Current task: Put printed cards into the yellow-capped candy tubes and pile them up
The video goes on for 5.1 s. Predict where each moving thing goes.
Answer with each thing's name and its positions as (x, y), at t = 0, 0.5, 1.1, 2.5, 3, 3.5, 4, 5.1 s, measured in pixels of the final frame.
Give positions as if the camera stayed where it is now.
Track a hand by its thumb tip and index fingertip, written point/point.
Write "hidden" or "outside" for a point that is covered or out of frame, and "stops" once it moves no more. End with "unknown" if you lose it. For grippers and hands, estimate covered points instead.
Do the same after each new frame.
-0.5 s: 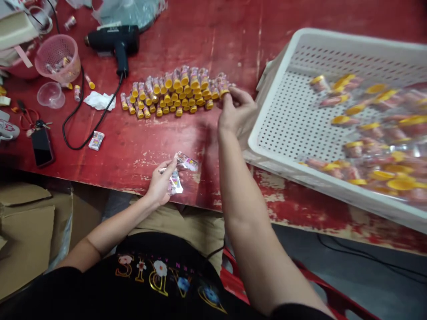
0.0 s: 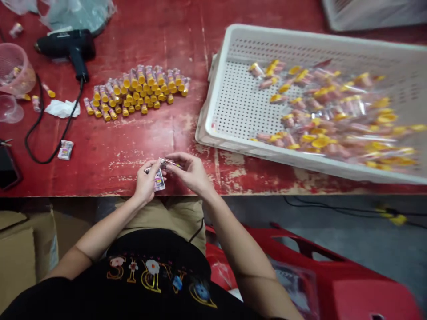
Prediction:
stack of printed cards: (158, 177) (174, 175) (177, 185) (178, 191) (176, 195) (170, 197) (177, 201) (183, 209)
yellow-capped candy tube: hidden hidden (210, 184) (224, 204) (216, 207) (226, 210) (216, 209) (198, 198)
left hand: (166, 160)/(163, 164) (187, 160)/(173, 161) (188, 169)/(179, 171) (191, 173)/(183, 174) (190, 178)/(180, 180) (177, 177)/(170, 184) (184, 189)/(177, 186) (209, 208)/(196, 175)
right hand: (164, 170)/(165, 162) (224, 108)/(228, 115) (194, 177)/(194, 181) (228, 207)/(228, 196) (221, 209)/(219, 203) (233, 204)/(218, 204) (213, 212)/(212, 202) (203, 208)/(211, 203)

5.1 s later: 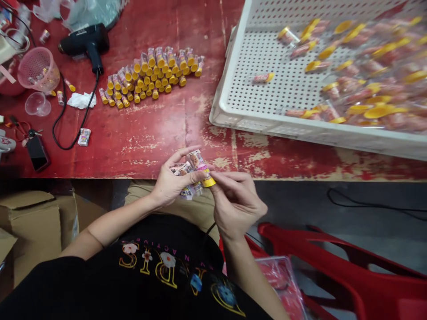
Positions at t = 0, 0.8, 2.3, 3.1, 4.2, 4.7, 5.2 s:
stack of printed cards: (186, 180) (184, 177) (165, 170) (182, 174) (183, 181) stops
yellow-capped candy tube: (262, 78) (262, 78) (209, 158) (215, 166) (221, 175) (223, 177) (220, 179)
left hand: (211, 174)/(201, 148) (204, 165)/(192, 144) (166, 146)/(166, 142) (190, 145)/(185, 153) (190, 149)/(188, 156) (187, 153)/(186, 157) (191, 155)/(190, 165)
right hand: (209, 180)/(215, 172) (207, 171)/(211, 162) (189, 148)/(191, 151) (197, 160)/(200, 160) (215, 181)/(227, 171) (230, 185)/(239, 175) (224, 189)/(233, 177)

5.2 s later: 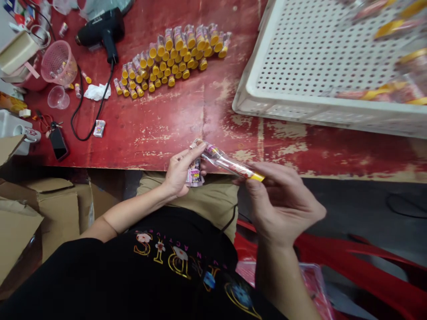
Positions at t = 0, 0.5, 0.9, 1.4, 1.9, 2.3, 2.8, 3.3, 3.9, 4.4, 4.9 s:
stack of printed cards: (193, 172) (194, 178) (188, 165) (171, 149) (180, 138) (188, 144) (191, 162) (198, 169) (201, 178) (188, 155) (177, 156)
yellow-capped candy tube: (240, 169) (216, 157) (204, 141) (191, 31) (193, 25) stops
yellow-capped candy tube: outside outside outside outside (275, 85) (231, 140) (259, 152) (234, 166) (221, 161) (203, 121) (203, 73)
yellow-capped candy tube: hidden hidden hidden hidden hidden outside outside outside outside outside (277, 69)
left hand: (207, 143)/(205, 155) (220, 158)/(214, 154) (207, 141)/(203, 141) (174, 132)/(174, 127) (188, 115)/(183, 127) (199, 116)/(193, 127) (199, 130)/(194, 145) (218, 143)/(208, 144) (232, 167)/(221, 157) (197, 131)/(196, 132) (182, 141)/(183, 139)
right hand: (244, 180)/(256, 167) (223, 174)/(229, 161) (212, 155)/(214, 144) (207, 30)/(206, 19) outside (198, 135)/(206, 135) (262, 154)/(266, 133) (239, 184)/(255, 169) (223, 178)/(230, 165) (210, 120)/(210, 113) (296, 9)/(286, 4)

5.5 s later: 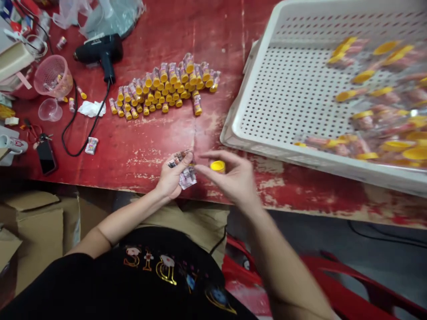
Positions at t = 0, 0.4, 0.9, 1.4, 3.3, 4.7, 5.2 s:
stack of printed cards: (185, 173) (184, 188) (188, 204) (177, 197) (180, 160) (194, 201) (183, 194)
yellow-capped candy tube: (218, 166) (209, 185) (243, 220) (186, 206) (177, 122) stops
yellow-capped candy tube: hidden hidden hidden hidden hidden (225, 209) (196, 186)
left hand: (194, 152)/(188, 153) (191, 162)/(187, 172) (198, 175)/(196, 183) (197, 185)/(190, 177) (191, 144)/(185, 138) (211, 178)/(202, 174) (201, 177)/(192, 163)
right hand: (210, 156)/(213, 153) (216, 172)/(211, 168) (254, 205)/(252, 193) (206, 212)/(210, 201) unknown

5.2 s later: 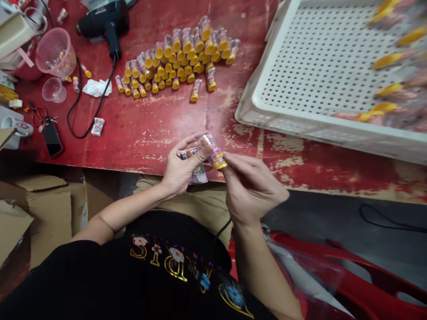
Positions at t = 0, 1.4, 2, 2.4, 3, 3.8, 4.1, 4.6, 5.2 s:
stack of printed cards: (195, 167) (187, 147) (199, 161) (206, 173) (205, 172) (204, 173) (204, 177) (198, 167) (186, 138)
yellow-capped candy tube: (213, 152) (194, 89) stops
yellow-capped candy tube: hidden hidden (231, 148) (269, 163) (273, 178) (236, 171) (234, 163) (217, 143) (205, 80)
left hand: (217, 145)/(206, 134) (197, 121)/(189, 127) (212, 130)/(203, 143) (223, 136)/(213, 149) (219, 135)/(215, 146) (234, 152)/(221, 144) (234, 160)/(221, 143) (218, 145)/(206, 131) (192, 120)/(193, 115)

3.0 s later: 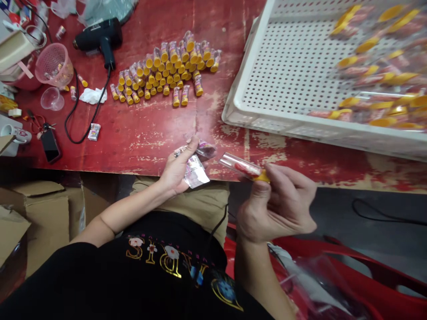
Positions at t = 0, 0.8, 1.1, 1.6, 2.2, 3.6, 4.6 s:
stack of printed cards: (194, 170) (192, 169) (193, 174) (188, 165) (177, 140) (194, 163) (196, 169)
yellow-capped candy tube: (246, 168) (214, 164) (213, 157) (200, 141) (192, 88) (187, 89) (187, 89)
yellow-capped candy tube: hidden hidden hidden hidden hidden (238, 149) (218, 145)
left hand: (204, 135)/(202, 145) (216, 149)/(206, 143) (217, 156)/(207, 142) (204, 144)/(194, 132) (183, 123)/(183, 119) (200, 129)/(193, 145) (217, 143)/(204, 127)
right hand: (251, 179)/(269, 165) (219, 185)/(224, 165) (217, 177)/(224, 159) (208, 153)/(211, 147) (192, 94)/(188, 90) (209, 139)/(210, 135) (225, 170)/(229, 148)

